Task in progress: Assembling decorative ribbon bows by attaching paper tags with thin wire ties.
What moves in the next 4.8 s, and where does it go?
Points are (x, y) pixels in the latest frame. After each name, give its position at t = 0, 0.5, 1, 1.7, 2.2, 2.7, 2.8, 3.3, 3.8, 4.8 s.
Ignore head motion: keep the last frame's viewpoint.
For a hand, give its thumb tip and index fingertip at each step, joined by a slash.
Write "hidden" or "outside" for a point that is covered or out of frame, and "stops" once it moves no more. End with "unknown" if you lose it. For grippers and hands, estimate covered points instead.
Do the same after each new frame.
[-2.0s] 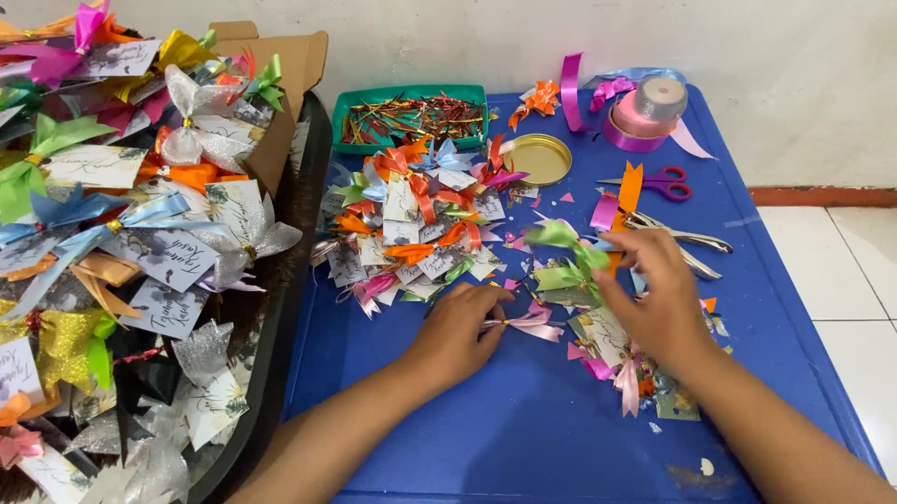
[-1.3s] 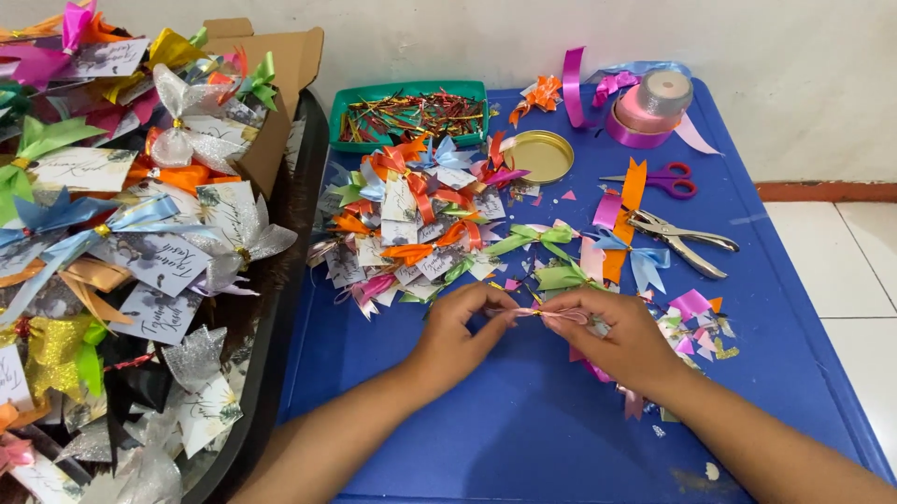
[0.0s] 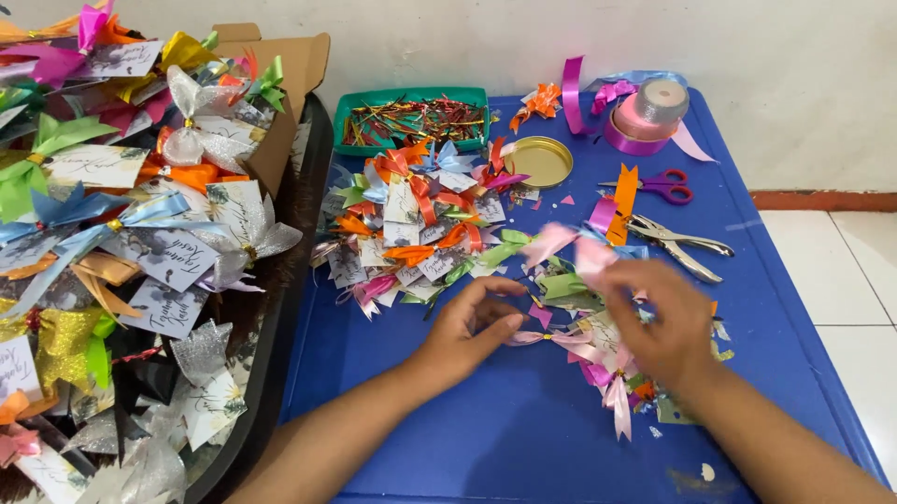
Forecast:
light pink ribbon bow: (572, 245) (532, 297) (506, 303) (543, 341) (519, 341) (518, 321) (514, 316) (541, 365) (525, 346) (526, 359)
left hand: (517, 320)/(519, 287) (510, 321)/(532, 312) (502, 314)/(519, 330) (526, 345)/(527, 334) (517, 340)/(516, 341) (502, 323)/(497, 297) (511, 312)/(497, 294) (515, 363)/(528, 353) (519, 342)/(513, 320) (521, 360)/(521, 356)
right hand: (599, 283)/(595, 273) (547, 350)/(529, 338) (553, 344)/(538, 317) (547, 347)/(541, 335) (535, 350)/(533, 341) (525, 347)/(528, 332) (534, 330)/(540, 325) (546, 350)/(535, 375) (543, 354)/(545, 342) (551, 334)/(553, 329)

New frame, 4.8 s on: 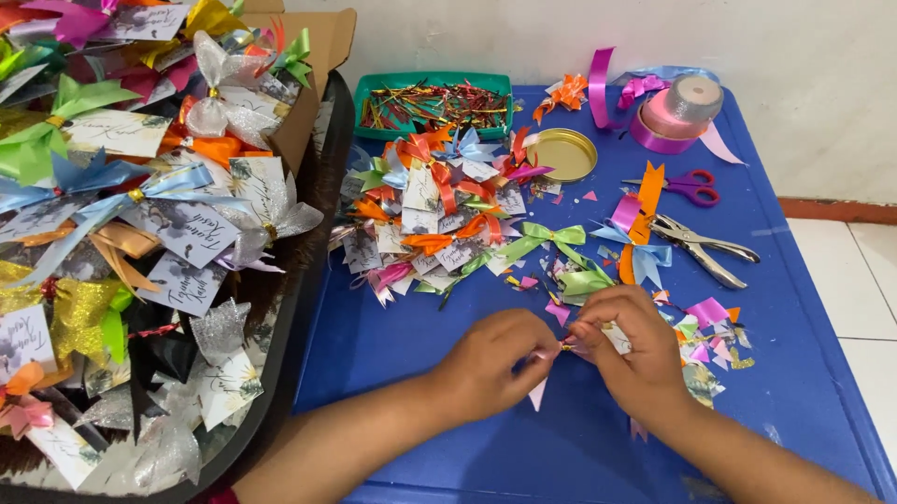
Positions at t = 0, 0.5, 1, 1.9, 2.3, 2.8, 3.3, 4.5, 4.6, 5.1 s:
light pink ribbon bow: (552, 356) (555, 316) (550, 347) (550, 339) (546, 336) (559, 344) (553, 343) (527, 317) stops
white printed paper tag: hidden hidden hidden hidden hidden hidden hidden (620, 330) (618, 325) (645, 272)
left hand: (547, 356)/(549, 352) (538, 350)/(547, 343) (552, 357)/(553, 297) (544, 342)/(544, 328) (543, 335)/(542, 328) (553, 344)/(551, 336) (551, 351)/(545, 320) (522, 321)/(515, 294) (523, 320)/(515, 293) (531, 322)/(524, 297)
right hand: (575, 331)/(578, 326) (564, 340)/(548, 332) (565, 372)/(550, 337) (565, 341)/(560, 335) (567, 342)/(566, 332) (577, 338)/(573, 330) (568, 342)/(567, 339) (627, 370)/(608, 307) (629, 336)/(611, 305) (670, 251)/(659, 249)

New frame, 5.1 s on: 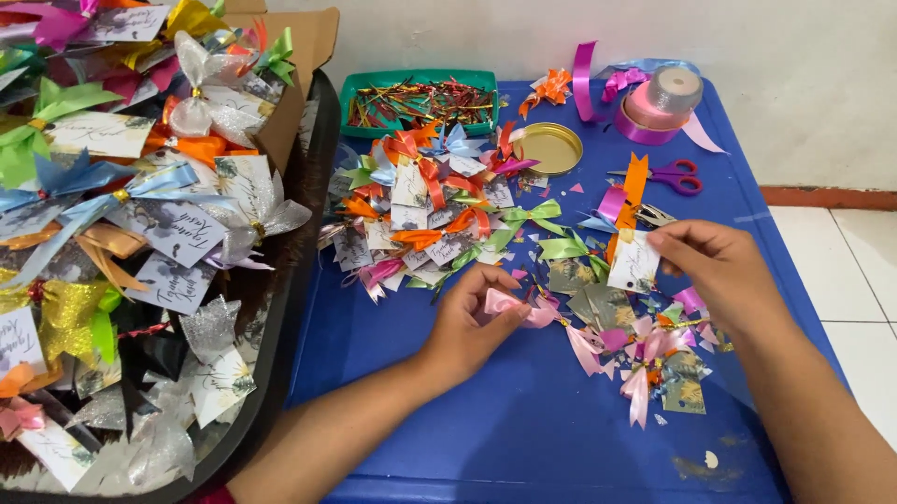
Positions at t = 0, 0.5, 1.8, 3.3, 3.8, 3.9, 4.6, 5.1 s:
light pink ribbon bow: (523, 308) (528, 319) (527, 302) (541, 327) stops
white printed paper tag: (634, 262) (555, 284) hidden (555, 348) (550, 351) (547, 350) (536, 345) (536, 352)
left hand: (522, 313)/(514, 288) (535, 310)/(520, 287) (530, 306)/(527, 288) (542, 335)/(548, 317) (539, 344)/(536, 301) (534, 349)/(537, 304) (540, 322)/(544, 312) (538, 327)/(540, 320)
right hand: (657, 240)/(646, 238) (582, 302)/(590, 299) (562, 327)/(561, 325) (562, 334)/(559, 315) (566, 327)/(567, 316) (562, 331)/(563, 321) (558, 330)/(562, 319) (553, 336)/(556, 299)

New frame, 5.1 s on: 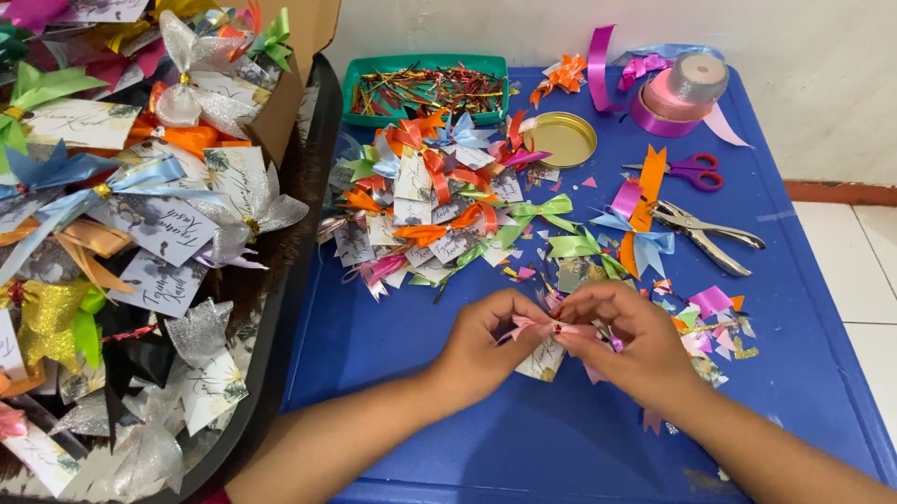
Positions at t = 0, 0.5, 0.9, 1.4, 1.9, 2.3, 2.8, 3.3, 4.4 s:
light pink ribbon bow: (549, 329) (552, 330) (547, 329) (557, 337) (555, 335) (551, 327) (543, 321) (543, 337) (558, 348)
white printed paper tag: (541, 358) (548, 361) (555, 358) (543, 366) (542, 362) (542, 366) (560, 363) (556, 371) (550, 366)
left hand: (543, 332)/(546, 324) (549, 343)/(550, 322) (543, 334)/(543, 331) (535, 338)/(540, 338) (536, 339)/(543, 333) (536, 334)/(542, 332) (553, 327)/(546, 322) (515, 305)/(545, 311) (545, 357)/(562, 330)
right hand: (559, 342)/(564, 303) (568, 339)/(566, 301) (568, 342)/(567, 314) (569, 341)/(563, 312) (571, 338)/(560, 328) (569, 336)/(556, 323) (561, 326)/(557, 313) (565, 346)/(565, 340) (566, 355)/(564, 344)

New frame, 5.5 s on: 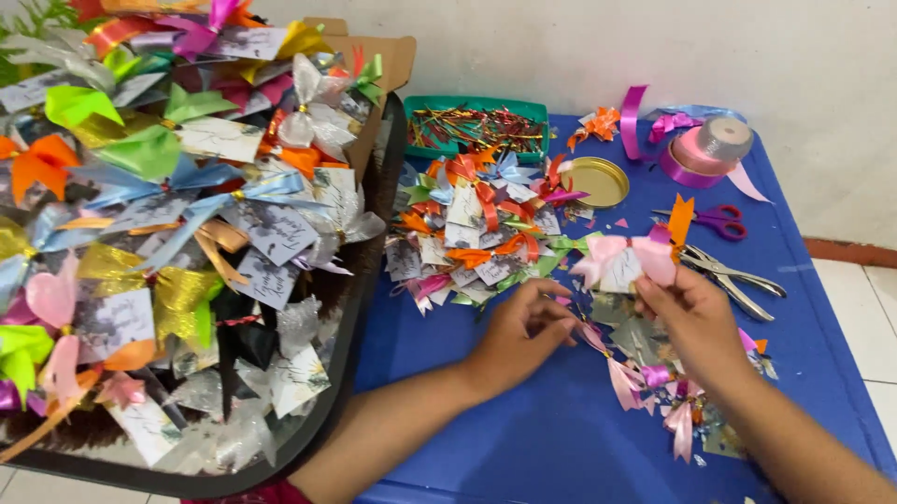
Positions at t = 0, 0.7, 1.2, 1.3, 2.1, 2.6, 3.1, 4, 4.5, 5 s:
light pink ribbon bow: (626, 255) (443, 213) (450, 220) stops
white printed paper tag: (619, 273) (440, 234) (442, 242) stops
light green ribbon bow: (565, 248) (565, 248) (565, 248) (565, 248) (565, 248) (565, 248) (565, 248) (565, 248) (565, 248) (604, 277)
light green ribbon bow: (612, 277) (612, 277) (612, 277) (612, 277) (628, 275) (608, 300) (591, 320) (666, 265) hidden hidden
left hand: (566, 329)/(565, 294) (590, 406)/(614, 391) (577, 402)/(599, 391) (576, 403)/(601, 376) (576, 404)/(596, 374) (562, 310)/(579, 310) (579, 327)/(578, 331) (584, 361)/(590, 360) (583, 345)/(565, 288) (587, 395)/(592, 336)
right hand: (642, 287)/(633, 282) (451, 244)/(465, 233) (541, 273)/(540, 247) (603, 282)/(602, 261) (657, 312)/(651, 291) (648, 317)/(642, 298) (620, 337)/(612, 316) (686, 290)/(685, 276) (641, 306)/(642, 285) (639, 301)/(636, 278)

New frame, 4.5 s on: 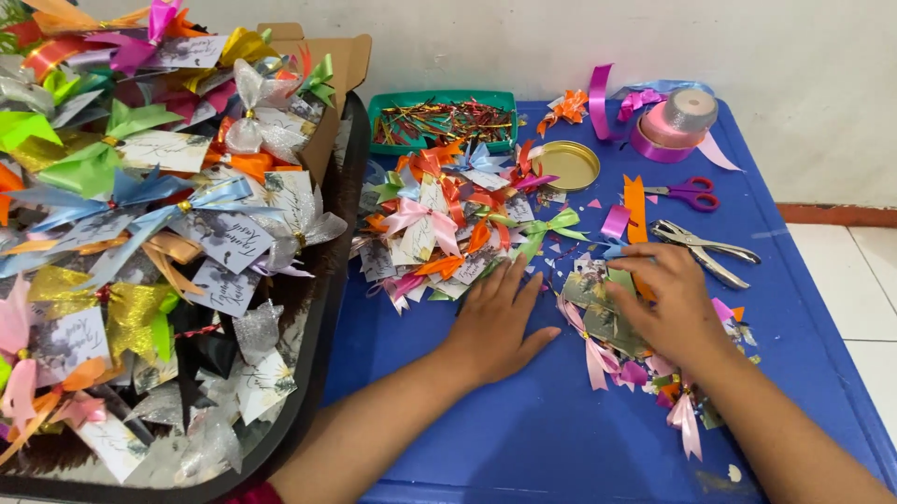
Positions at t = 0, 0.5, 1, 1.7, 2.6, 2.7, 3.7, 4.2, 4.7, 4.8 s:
light green ribbon bow: (548, 228) (577, 262) (565, 279) (553, 273) (558, 268) (555, 264) (558, 272) (555, 274) (558, 265) (566, 273)
light blue ribbon bow: (626, 255) (626, 255) (626, 255) (626, 255) (661, 252) (661, 250) stops
dark patterned paper tag: (622, 324) (622, 324) (622, 324) (630, 322) (628, 299) (628, 299) (631, 299) (634, 286) (617, 299) (616, 302)
dark patterned paper tag: (583, 287) (583, 287) (583, 287) (583, 287) (583, 287) (583, 287) (590, 310) (592, 320) stops
left hand: (554, 330)/(536, 275) (559, 379)/(563, 321) (558, 363)/(561, 350) (557, 365)/(565, 323) (550, 346)/(567, 294) (547, 344)/(563, 289) (547, 333)/(564, 287) (546, 324)/(565, 292) (548, 319)/(566, 296) (549, 323)/(568, 305)
right hand: (610, 287)/(609, 266) (608, 283)/(604, 260) (615, 292)/(597, 266) (638, 370)/(616, 297) (682, 241)/(671, 237) (686, 243)/(678, 237) (624, 323)/(606, 269) (651, 281)/(642, 272) (627, 288)/(623, 287) (624, 293)/(619, 268)

